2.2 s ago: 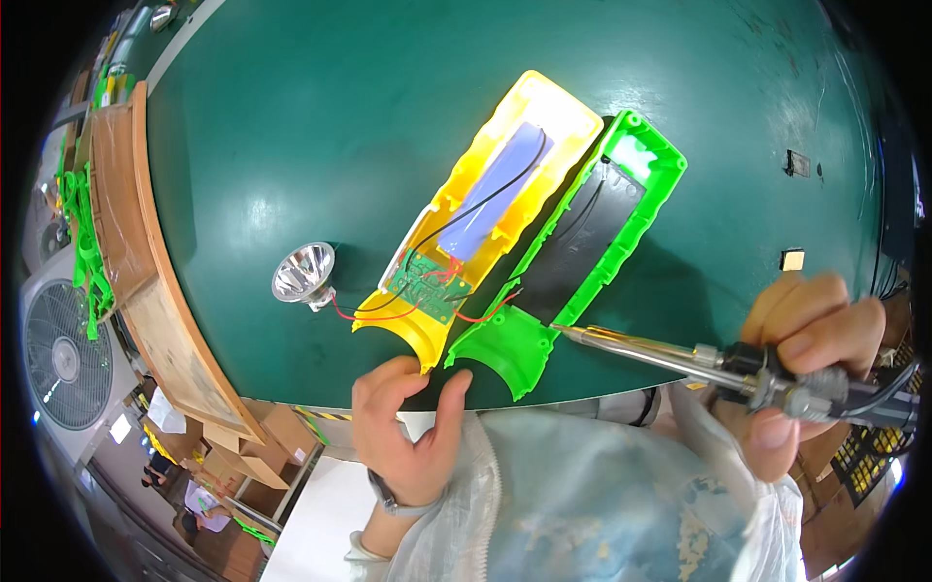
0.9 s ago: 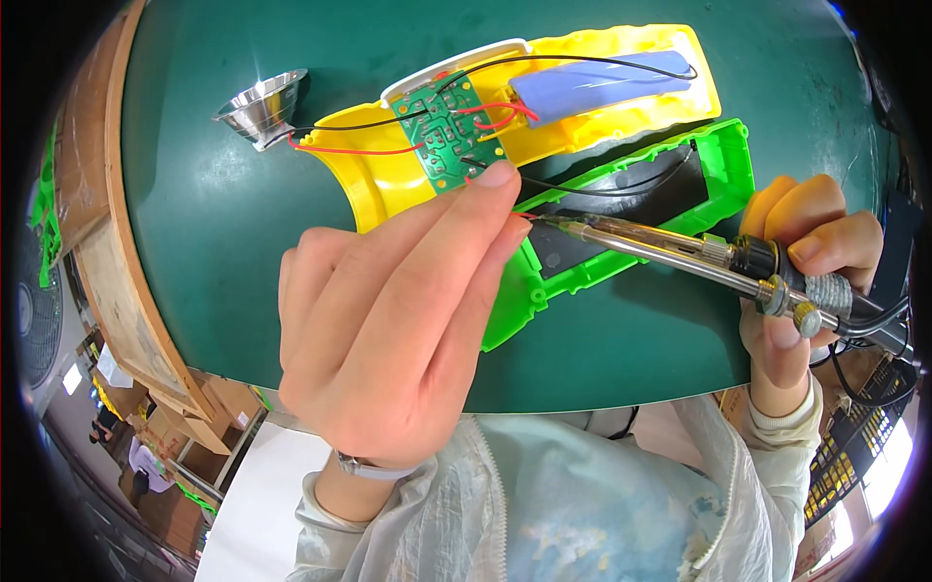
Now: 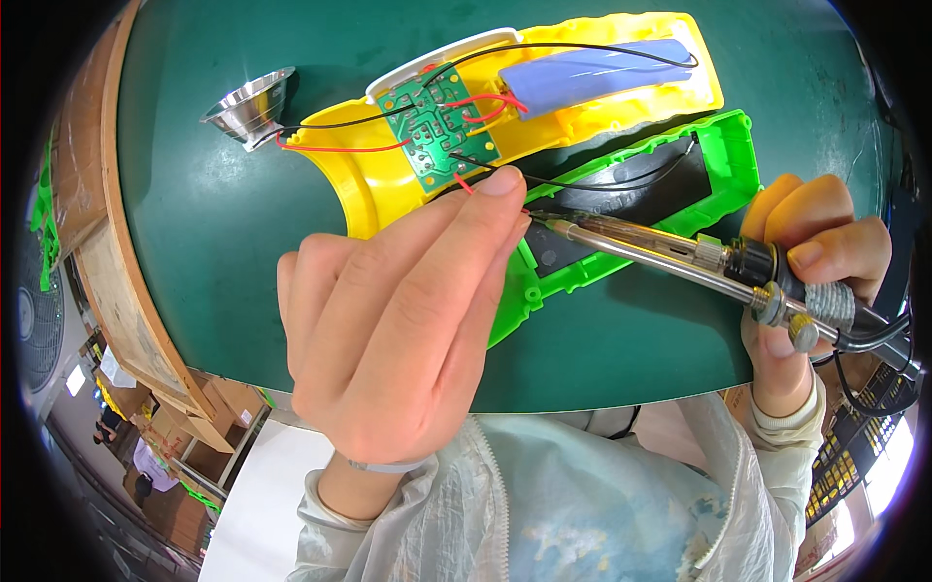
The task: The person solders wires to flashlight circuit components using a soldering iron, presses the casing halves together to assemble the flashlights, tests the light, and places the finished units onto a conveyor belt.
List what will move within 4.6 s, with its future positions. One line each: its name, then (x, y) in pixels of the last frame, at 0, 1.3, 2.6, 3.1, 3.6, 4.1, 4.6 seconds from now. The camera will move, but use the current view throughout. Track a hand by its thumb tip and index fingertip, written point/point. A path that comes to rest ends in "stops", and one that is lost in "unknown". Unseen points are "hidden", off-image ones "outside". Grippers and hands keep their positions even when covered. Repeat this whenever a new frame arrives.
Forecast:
soldering iron with solder feeder: (743, 269) (739, 294) (737, 294) (733, 295) (731, 297) stops
right hand: (745, 371)/(803, 268) (715, 409)/(797, 306) (712, 409)/(794, 307) (710, 411)/(792, 315) (709, 403)/(794, 326) (707, 424)/(788, 322) (698, 416)/(782, 324)

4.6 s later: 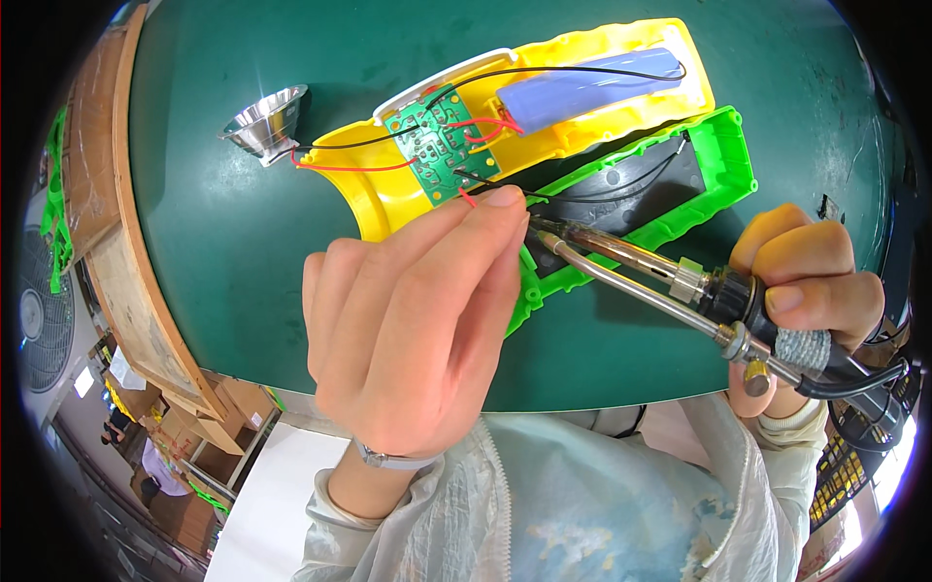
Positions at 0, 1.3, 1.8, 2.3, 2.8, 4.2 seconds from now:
soldering iron with solder feeder: (721, 297) (749, 319) (801, 333) (879, 202) (888, 197) (876, 197)
green casing half with solar panel: (619, 208) (619, 208) (619, 208) (598, 213) (554, 103) (528, 102)
left hand: (477, 226)/(500, 194) (505, 245)/(506, 191) (503, 299)/(481, 242) (473, 346)/(494, 329) (285, 247)/(316, 169) (393, 255)/(336, 137)
right hand: (696, 413)/(778, 321) (726, 417)/(806, 334) (778, 412)/(848, 347) unknown

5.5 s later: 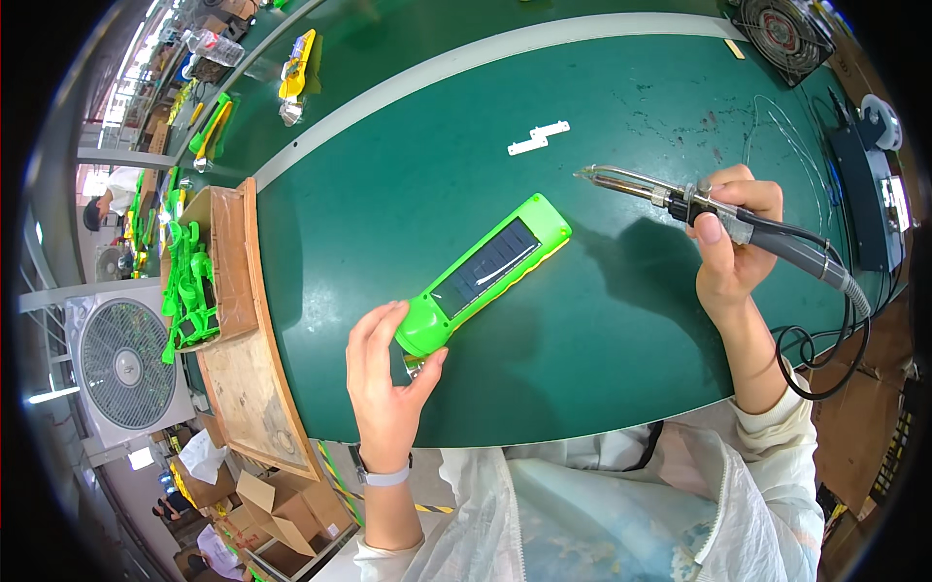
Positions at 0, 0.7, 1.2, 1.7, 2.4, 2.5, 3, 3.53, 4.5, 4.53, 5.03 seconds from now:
soldering iron with solder feeder: (706, 211) (727, 201) (726, 205) (724, 207) (753, 192) (758, 189) (760, 205) (755, 222) (755, 227) (755, 228) (759, 218)
green casing half with solar panel: (484, 274) (482, 269) (477, 271) (479, 272) (478, 281) (478, 281) (339, 58) (362, 10) (381, 25) stops
yellow casing half with battery and circuit: (492, 290) (530, 265) (516, 276) hidden hidden hidden (353, 67) (371, 19) (396, 41) stops
left hand: (436, 353)/(402, 308) (518, 278)/(517, 214) (515, 279)/(513, 221) (521, 281)/(511, 215) (508, 291)/(504, 232) (503, 299)/(503, 236) (330, 68)/(362, 43) (348, 23)/(377, 11) (383, 22)/(420, 9) (384, 16)/(423, 3) (483, 11)/outside
right hand: (691, 214)/(717, 195) (711, 204)/(735, 185) (707, 206)/(733, 186) (703, 206)/(730, 186) (738, 188)/(759, 175) (746, 182)/(764, 172) (744, 200)/(762, 189) (734, 236)/(769, 219) (742, 250)/(765, 231) (741, 249)/(765, 230) (736, 231)/(767, 211)

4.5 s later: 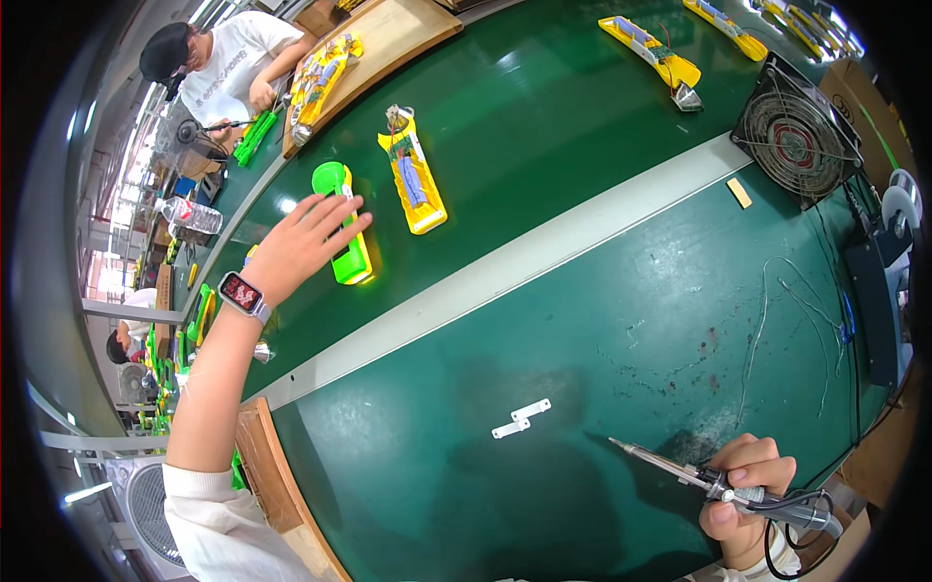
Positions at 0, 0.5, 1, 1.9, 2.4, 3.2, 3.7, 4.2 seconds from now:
soldering iron with solder feeder: (724, 490) (731, 478) (744, 435) (732, 429) (738, 410) (737, 412) (737, 398) (725, 431)
yellow casing half with battery and circuit: (414, 176) (403, 183) (337, 504) (405, 544) (445, 549) (482, 477) (477, 483) (477, 483)
left hand: (330, 235)/(367, 212) (436, 201)/(381, 178) (371, 518)/(299, 479) (453, 565)/(392, 554) outside/(442, 563) (495, 495)/(472, 467) (243, 467)/(242, 456) (234, 452)/(232, 446)
right hand: (695, 532)/(738, 478) (701, 502)/(745, 462) (728, 441)/(752, 416) (728, 434)/(746, 414) (741, 418)/(758, 399) (730, 416)/(748, 399) (731, 402)/(748, 388) (694, 425)/(720, 417)

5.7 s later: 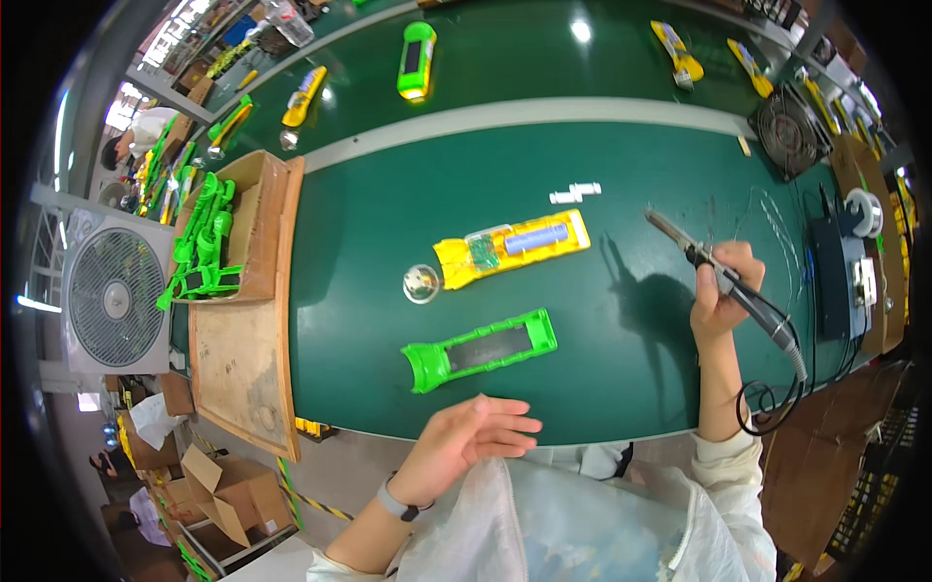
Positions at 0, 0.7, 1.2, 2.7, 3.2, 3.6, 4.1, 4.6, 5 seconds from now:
soldering iron with solder feeder: (719, 276) (703, 319) (672, 345) (672, 348) (672, 350) (673, 351) (673, 351) (668, 361) (643, 352)
green casing half with solar panel: (481, 349) (513, 330) (512, 338) (518, 343) stops
left hand: (492, 404)/(519, 403) (524, 368)/(535, 317) (543, 363)/(545, 321) (437, 322)/(432, 297) (424, 287)/(422, 272) (422, 279)/(419, 268) (436, 271)/(435, 257) (527, 332)/(536, 313) (529, 331)/(530, 313)
right hand: (695, 266)/(721, 253) (709, 329)/(728, 316) (662, 363)/(702, 338) (664, 371)/(703, 348) (666, 375)/(700, 346) (669, 375)/(701, 345) (663, 377)/(705, 351) (658, 385)/(695, 361) (616, 375)/(661, 342)

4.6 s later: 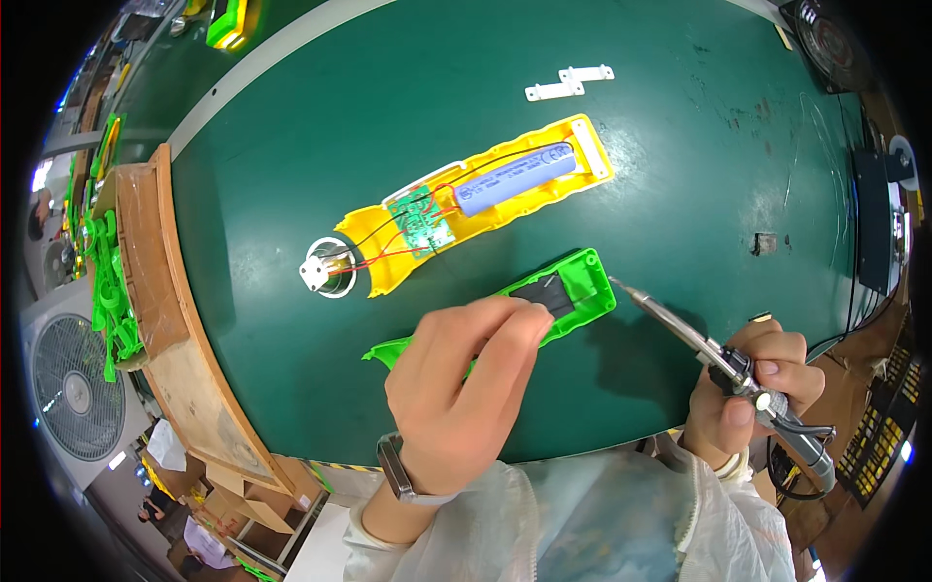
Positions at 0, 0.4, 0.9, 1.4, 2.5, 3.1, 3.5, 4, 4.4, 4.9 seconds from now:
soldering iron with solder feeder: (735, 374) (704, 362) (687, 357) (676, 358) stops
right hand: (726, 422)/(767, 369) (663, 396)/(731, 348) (646, 391)/(719, 347) (636, 394)/(708, 349) (633, 399)/(708, 357) (645, 418)/(710, 355) (644, 417)/(708, 351) (648, 417)/(710, 353) (641, 418)/(705, 354) (632, 416)/(704, 359)

